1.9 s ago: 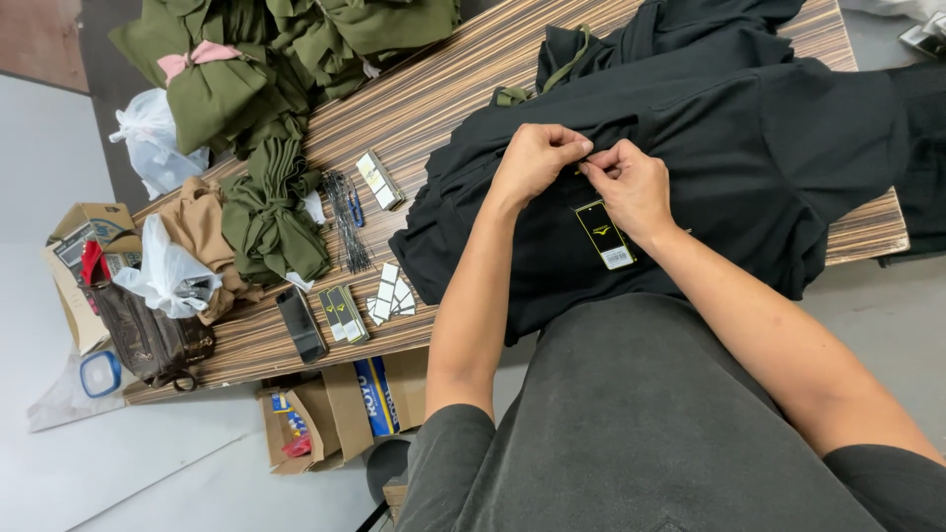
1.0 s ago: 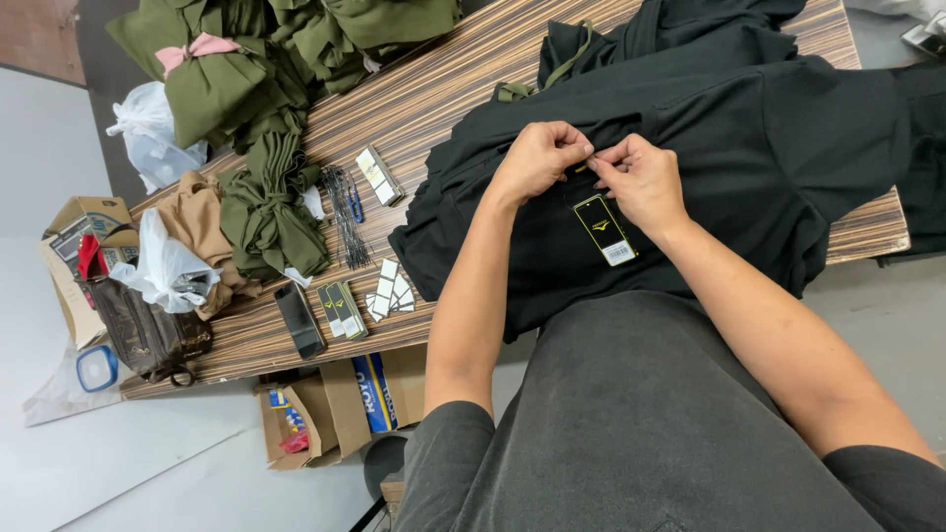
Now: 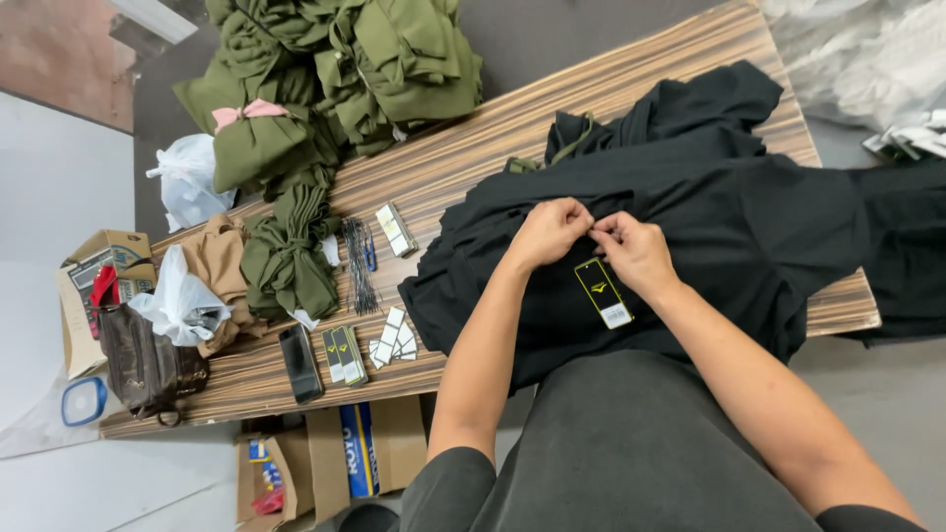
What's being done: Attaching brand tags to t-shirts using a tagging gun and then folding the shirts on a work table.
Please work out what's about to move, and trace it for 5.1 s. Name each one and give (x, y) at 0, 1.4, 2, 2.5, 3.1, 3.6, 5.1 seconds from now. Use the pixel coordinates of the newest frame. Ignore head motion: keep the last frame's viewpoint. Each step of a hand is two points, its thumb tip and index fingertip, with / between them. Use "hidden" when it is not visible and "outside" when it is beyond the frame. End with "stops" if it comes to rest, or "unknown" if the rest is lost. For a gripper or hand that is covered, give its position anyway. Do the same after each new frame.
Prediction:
black t-shirt: (650, 266) (629, 278) (636, 306) outside outside outside (882, 250)
black and yellow hang tag: (602, 293) (604, 286) (601, 301) (822, 315) outside hidden hidden
left hand: (591, 222)/(588, 225) (494, 368)/(487, 368) (466, 398)/(466, 396) (502, 476)/(488, 481) outside outside (472, 323)/(454, 318)
right hand: (596, 233)/(595, 231) (767, 315)/(804, 315) (872, 339)/(873, 341) outside outside outside (654, 193)/(675, 140)

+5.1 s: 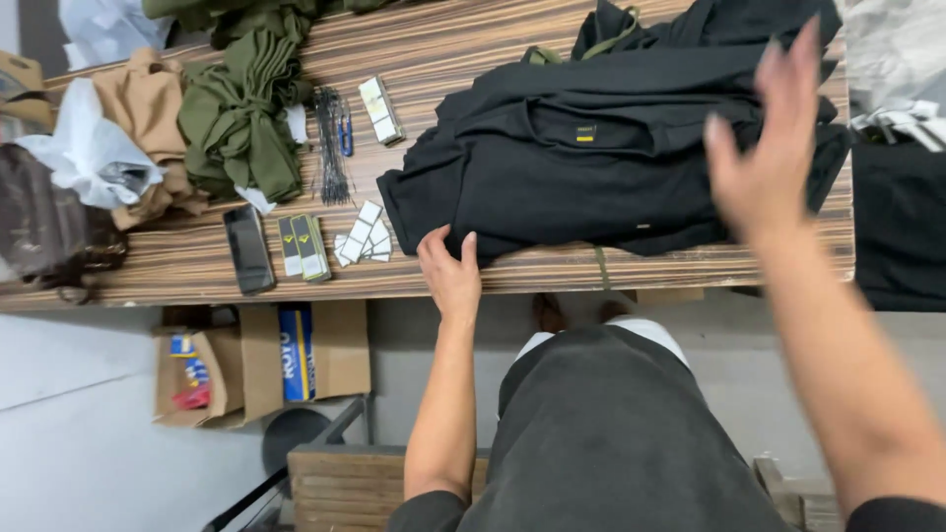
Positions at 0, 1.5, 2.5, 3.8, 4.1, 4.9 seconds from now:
black t-shirt: (606, 180) (619, 221) (617, 216) (592, 219) stops
left hand: (468, 236)/(446, 229) (513, 161)/(507, 153) (504, 154)/(498, 135) (328, 193)/(328, 194) (331, 182)/(322, 180) (351, 167)/(332, 160)
right hand: (718, 114)/(773, 49) (669, 186)/(668, 164) (682, 123)/(685, 117) (666, 173)/(678, 147) (598, 185)/(608, 158) (602, 185)/(609, 159)

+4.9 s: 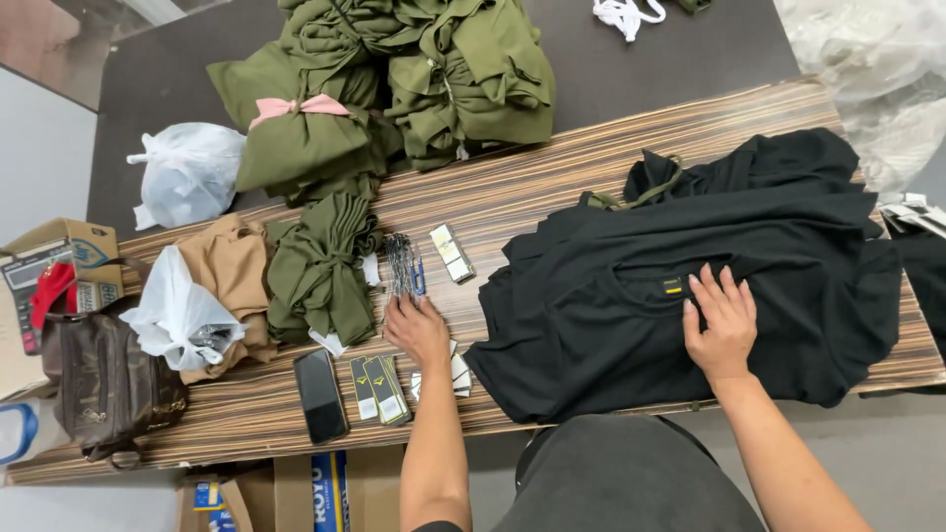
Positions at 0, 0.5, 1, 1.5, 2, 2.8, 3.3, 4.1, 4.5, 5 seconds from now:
left hand: (423, 297)/(406, 292) (421, 298)/(404, 294) (419, 298)/(403, 294) (394, 306)/(394, 300) (390, 317)/(391, 318) (428, 319)/(412, 327) (400, 318)/(389, 331) (387, 307)/(381, 313) (369, 309)/(369, 315) (353, 312)/(345, 316)

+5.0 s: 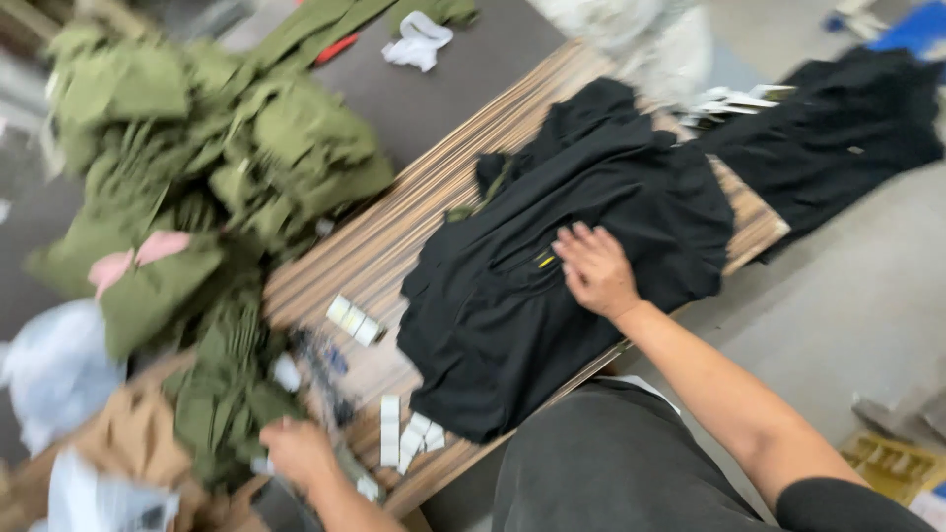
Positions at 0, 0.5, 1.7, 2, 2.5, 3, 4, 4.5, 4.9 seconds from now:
tag with white stickers: (390, 430) (390, 430) (449, 415) (458, 385) (471, 359) (512, 324) hidden hidden hidden
black and yellow hang tag: (335, 488) (335, 488) (335, 488) (336, 477) (308, 489) (499, 335) (609, 273) (623, 254) (625, 263)
thin black tag string: hidden hidden hidden hidden hidden hidden (557, 282) (593, 299) (620, 312)
left hand: (287, 419)/(281, 428) (463, 394)/(465, 383) (349, 471)/(344, 471) (349, 483)/(339, 498) (305, 495)/(303, 492) (499, 341)/(498, 343) (553, 295)/(547, 281) (625, 307)/(629, 296) (622, 313)/(621, 307)
right hand: (569, 264)/(555, 246) (484, 354)/(469, 334) (445, 412)/(441, 410) (443, 388)/(446, 387) (466, 368)/(469, 369) (527, 312)/(515, 316) (594, 253)/(560, 261) (615, 230)/(577, 235) (617, 238)/(581, 240)

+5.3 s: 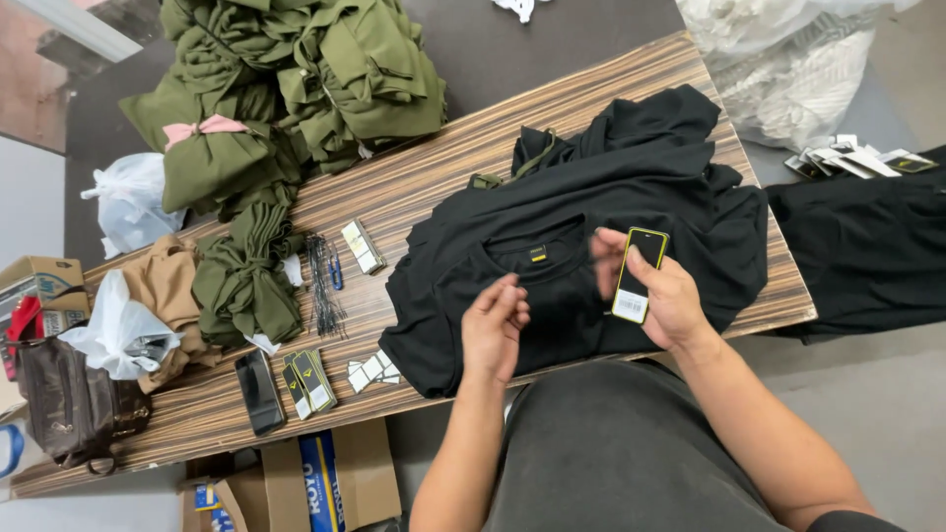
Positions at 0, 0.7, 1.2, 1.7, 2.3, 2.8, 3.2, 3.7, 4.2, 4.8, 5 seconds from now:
black and yellow hang tag: (639, 275) (604, 345) (602, 342) (599, 345) (586, 330) (564, 314) (559, 310) (549, 297) (552, 311) stops
thin black tag string: (519, 281) (560, 307) (569, 321) (526, 385) (556, 311) (526, 315) (522, 300) (537, 265) (543, 274) stops
left hand: (518, 292)/(519, 279) (558, 311)/(550, 303) (573, 322)/(569, 320) (576, 317)/(575, 314) (568, 306)/(562, 295) (544, 299)/(538, 294) (541, 289)/(535, 286) (482, 276)/(478, 277) (523, 265)/(521, 263) stops
right hand: (625, 249)/(600, 232) (613, 298)/(563, 306) (618, 303)/(570, 334) (603, 318)/(568, 341) (582, 294)/(552, 310) (560, 283)/(537, 289) (556, 264)/(552, 257) (554, 257)/(552, 256) (553, 244)/(552, 245) (545, 240)/(548, 249) (545, 246)/(552, 252)

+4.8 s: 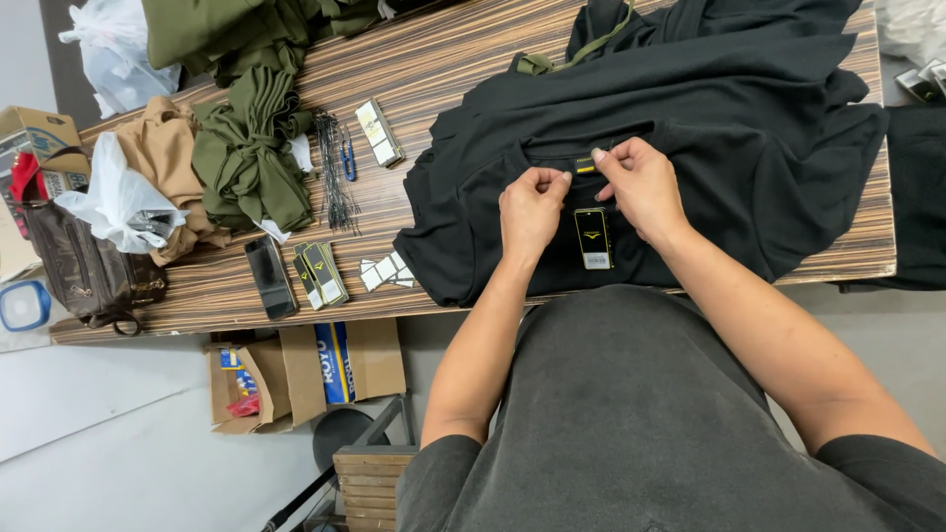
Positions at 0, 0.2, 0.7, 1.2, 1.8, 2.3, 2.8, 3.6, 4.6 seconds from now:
thin black tag string: (590, 194) (590, 193) (589, 185) (586, 186) (589, 178) (597, 172) stops
left hand: (566, 177)/(564, 180) (567, 175)/(566, 179) (567, 181)/(565, 182) (575, 176)/(575, 166) (574, 178)/(581, 148) (595, 161)/(597, 154) (602, 161)/(601, 157) (601, 161)/(600, 159) (594, 158)/(593, 150)
right hand: (599, 155)/(600, 166) (597, 161)/(603, 170) (591, 156)/(603, 169) (593, 158)/(602, 168) (597, 168)/(606, 171) (600, 172)/(608, 174) (599, 174)/(608, 175) stops

